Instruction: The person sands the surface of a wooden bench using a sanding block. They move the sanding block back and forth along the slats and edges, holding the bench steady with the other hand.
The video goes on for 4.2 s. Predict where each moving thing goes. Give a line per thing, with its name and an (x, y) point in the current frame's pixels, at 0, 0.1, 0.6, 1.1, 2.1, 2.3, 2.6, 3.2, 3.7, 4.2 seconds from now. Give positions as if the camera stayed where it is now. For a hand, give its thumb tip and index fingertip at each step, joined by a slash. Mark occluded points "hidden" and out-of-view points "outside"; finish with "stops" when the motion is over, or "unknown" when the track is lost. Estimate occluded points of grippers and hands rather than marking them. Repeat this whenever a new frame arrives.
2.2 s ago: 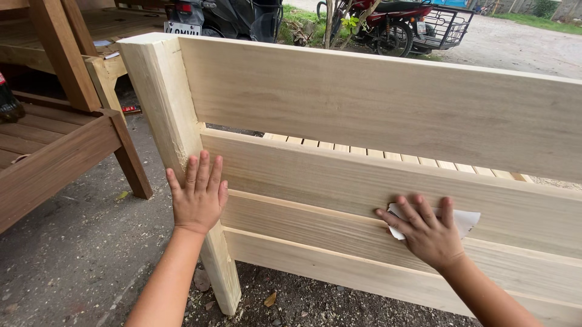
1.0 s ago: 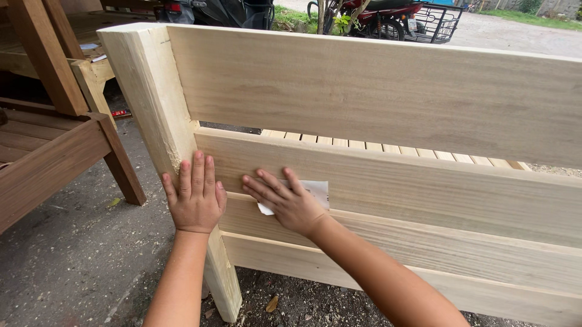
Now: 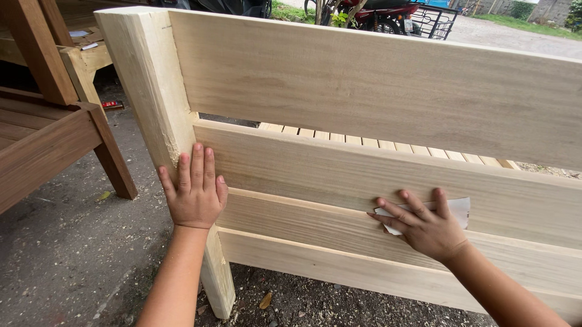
white-backed sandpaper sheet: (424, 216) (373, 208) (391, 211) (273, 190) (253, 186) (299, 191) (253, 185) (284, 188) (320, 192) (256, 184)
left hand: (220, 176)/(208, 148) (220, 177)/(209, 149) (219, 178)/(209, 150) (209, 178)/(194, 154) (198, 180)/(187, 155) stops
right hand: (383, 234)/(366, 210) (340, 224)/(322, 203) (356, 227)/(337, 205) (249, 204)/(233, 183) (239, 205)/(229, 189) (279, 208)/(257, 189) (237, 203)/(221, 185) (266, 206)/(245, 189) (303, 212)/(282, 197) (241, 194)/(215, 176)

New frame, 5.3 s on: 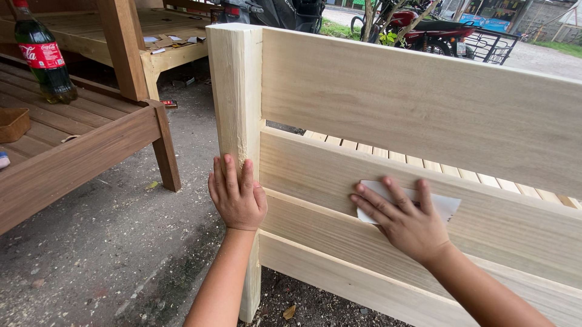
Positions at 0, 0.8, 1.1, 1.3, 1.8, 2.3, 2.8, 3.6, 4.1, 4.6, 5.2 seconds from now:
white-backed sandpaper sheet: (406, 205) (303, 188) (426, 229) (383, 215) (430, 228) (317, 191) (327, 198) (328, 181) (316, 167) (321, 163) (313, 207)
left hand: (254, 181)/(248, 159) (254, 182)/(248, 158) (255, 182)/(249, 159) (255, 181)/(249, 159) (256, 180)/(250, 158) (253, 182)/(249, 158) (255, 182)/(249, 159) (255, 182)/(251, 159) (257, 181)/(247, 157) (258, 182)/(244, 159) (293, 181)/(301, 183)
right hand: (370, 222)/(351, 197) (295, 201)/(268, 183) (397, 243)/(373, 220) (365, 230)/(341, 209) (399, 235)/(375, 214) (305, 205)/(283, 181) (309, 199)/(287, 178) (308, 175)/(304, 145) (281, 188)/(276, 162) (316, 169)/(318, 148) (312, 204)/(330, 176)

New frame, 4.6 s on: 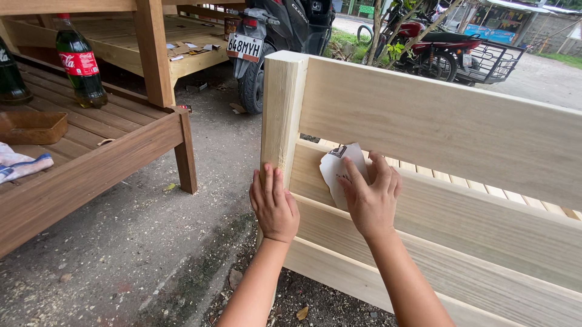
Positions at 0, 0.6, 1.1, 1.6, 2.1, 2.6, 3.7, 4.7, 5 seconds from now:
white-backed sandpaper sheet: (346, 174) (337, 214) (329, 208) (315, 160) (324, 162) (319, 180) (319, 183) (322, 162) (327, 179)
left hand: (286, 190)/(276, 169) (318, 190)/(324, 192) (314, 182)/(317, 184) (283, 158)/(259, 138) (286, 162)/(262, 143) stops
right hand: (341, 180)/(345, 161) (338, 212)/(354, 186) (332, 228)/(326, 194) (306, 175)/(301, 148) (315, 181)/(308, 157) (309, 189)/(303, 165) (311, 187)/(303, 164) (312, 188)/(306, 164) (315, 190)/(308, 164)

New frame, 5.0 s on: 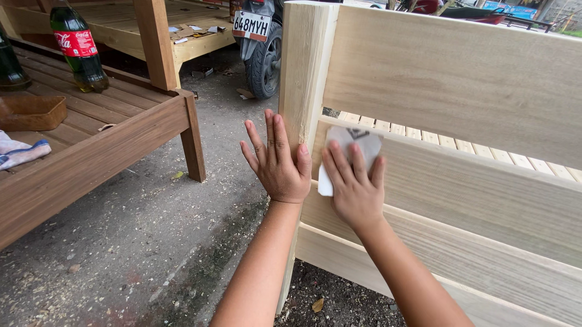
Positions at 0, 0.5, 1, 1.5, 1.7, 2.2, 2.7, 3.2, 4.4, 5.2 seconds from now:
white-backed sandpaper sheet: (349, 162) (344, 140) (336, 170) (369, 178) (347, 145) (338, 177) (433, 206) (441, 202) (420, 192) (477, 212)
right hand: (335, 174)/(326, 144) (340, 171)/(331, 141) (324, 178)/(316, 147) (343, 180)/(335, 153) (330, 171)/(325, 143) (326, 181)/(314, 154) (410, 217)/(402, 189) (415, 219)/(410, 187) (402, 209)/(397, 178) (428, 222)/(416, 202)

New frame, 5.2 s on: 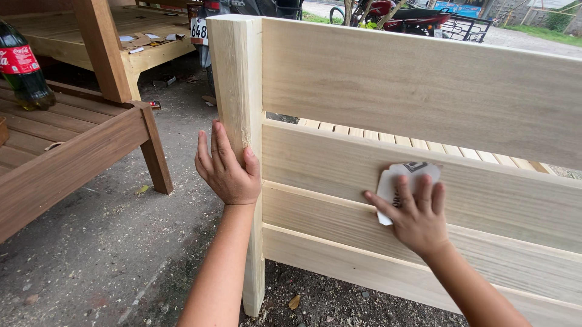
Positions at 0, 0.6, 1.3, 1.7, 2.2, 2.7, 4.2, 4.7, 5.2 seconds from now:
white-backed sandpaper sheet: (407, 192) (382, 187) (379, 186) (329, 170) (423, 247) (433, 240) (542, 276) (554, 274) (526, 272)
left hand: (248, 147)/(217, 124) (249, 147)/(217, 124) (249, 150)/(217, 127) (246, 150)/(214, 127) (246, 148)/(215, 126) (326, 213)/(332, 196) (469, 257)/(452, 239) (461, 259)/(449, 241) (439, 267)/(457, 241)
right hand: (371, 205)/(357, 188) (370, 205)/(357, 178) (367, 203)/(356, 175) (315, 187)/(306, 159) (402, 262)/(408, 233) (409, 246)/(421, 226) (534, 282)/(539, 257) (543, 276)/(544, 254) (517, 282)/(519, 255)

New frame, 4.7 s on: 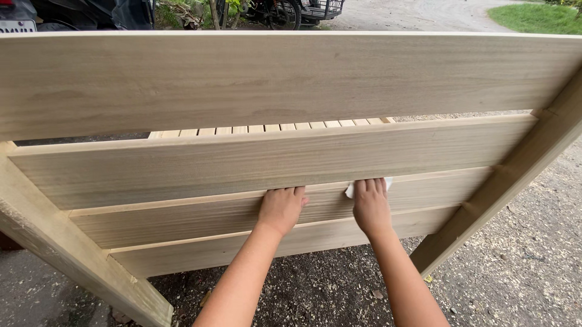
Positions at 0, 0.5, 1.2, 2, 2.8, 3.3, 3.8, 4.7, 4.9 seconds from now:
white-backed sandpaper sheet: (368, 188) (351, 194) (340, 198) (278, 205) (363, 191) (358, 192) (362, 203) (362, 196) (380, 194)
left hand: (308, 202)/(299, 190) (294, 214)/(299, 188) (290, 194)/(298, 174) (270, 195)/(287, 177) (272, 201)/(287, 180) stops
right hand: (363, 193)/(361, 176) (346, 204)/(345, 183) (329, 205)/(324, 187) (279, 209)/(276, 193) (363, 190)/(366, 177) (347, 195)/(350, 177) (345, 189)/(376, 191) (343, 187)/(374, 185) (365, 182)/(393, 185)

